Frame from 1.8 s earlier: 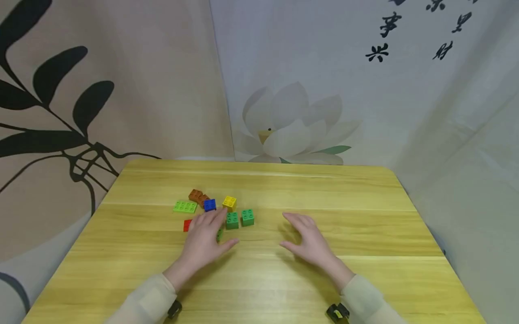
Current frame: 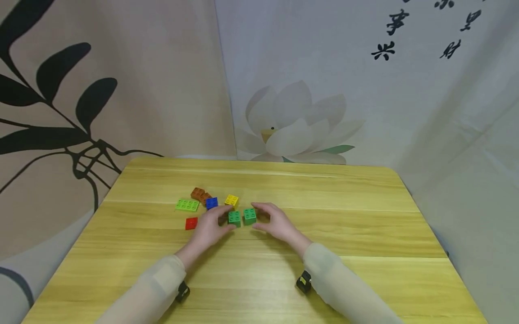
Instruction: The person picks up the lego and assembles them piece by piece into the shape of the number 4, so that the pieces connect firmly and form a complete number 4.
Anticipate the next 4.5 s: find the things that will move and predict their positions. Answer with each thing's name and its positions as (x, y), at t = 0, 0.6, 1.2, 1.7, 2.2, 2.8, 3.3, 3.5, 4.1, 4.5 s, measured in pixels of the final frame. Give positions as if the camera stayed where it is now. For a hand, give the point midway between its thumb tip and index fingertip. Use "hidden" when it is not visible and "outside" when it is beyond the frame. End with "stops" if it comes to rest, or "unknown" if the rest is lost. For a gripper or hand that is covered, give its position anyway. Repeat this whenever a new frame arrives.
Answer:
dark green square brick: (234, 218) (235, 220) (244, 223) (257, 223) (265, 223) stops
dark green square brick: (250, 216) (250, 216) (261, 226) (266, 231) (266, 235) stops
left hand: (230, 215) (230, 217) (239, 222) (253, 222) (261, 223) stops
right hand: (247, 213) (247, 214) (258, 223) (263, 228) stops

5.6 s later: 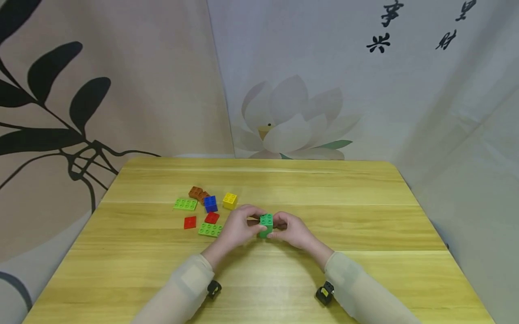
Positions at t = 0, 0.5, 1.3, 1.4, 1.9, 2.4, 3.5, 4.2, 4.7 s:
left hand: (262, 221) (261, 221) (247, 219) (244, 220) (225, 220) (214, 222) (212, 232) (216, 235) (219, 232)

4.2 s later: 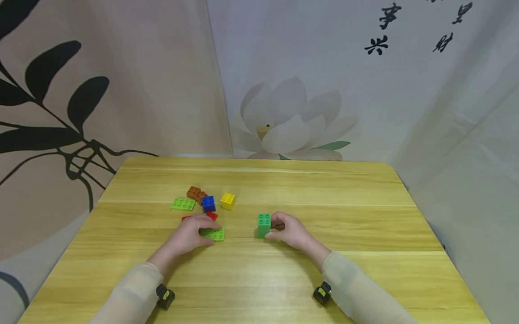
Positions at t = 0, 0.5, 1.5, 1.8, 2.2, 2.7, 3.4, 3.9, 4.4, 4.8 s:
lime green flat plate: (213, 234) (216, 232) (241, 220) (249, 216) (255, 214) (257, 216) stops
left hand: (214, 235) (217, 232) (243, 220) (250, 217) (257, 215) (259, 217) stops

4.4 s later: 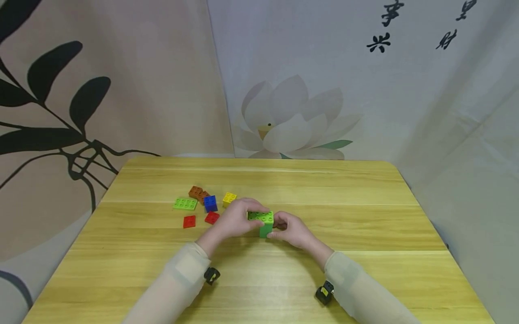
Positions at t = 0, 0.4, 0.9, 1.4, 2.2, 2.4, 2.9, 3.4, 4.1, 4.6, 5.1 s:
left hand: (262, 218) (262, 218) (261, 218) (261, 218) (262, 219) (262, 219) (262, 218) (263, 216) (254, 210) (228, 206) (208, 200)
right hand: (262, 230) (262, 229) (263, 229) (263, 229) (263, 229) (262, 229) (262, 228) (263, 226) (265, 223) (268, 215) (266, 215)

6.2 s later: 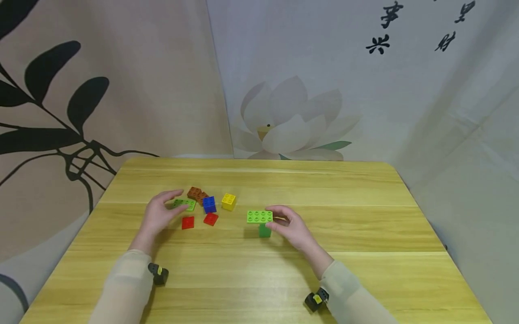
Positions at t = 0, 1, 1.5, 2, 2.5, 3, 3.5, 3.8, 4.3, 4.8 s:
lime green flat plate: (184, 204) (184, 207) (184, 207) (183, 206) (197, 204) (218, 210) (238, 213) (245, 213) stops
left hand: (181, 198) (186, 206) (184, 206) (183, 205) (196, 203) (219, 209) (240, 213) (246, 213) stops

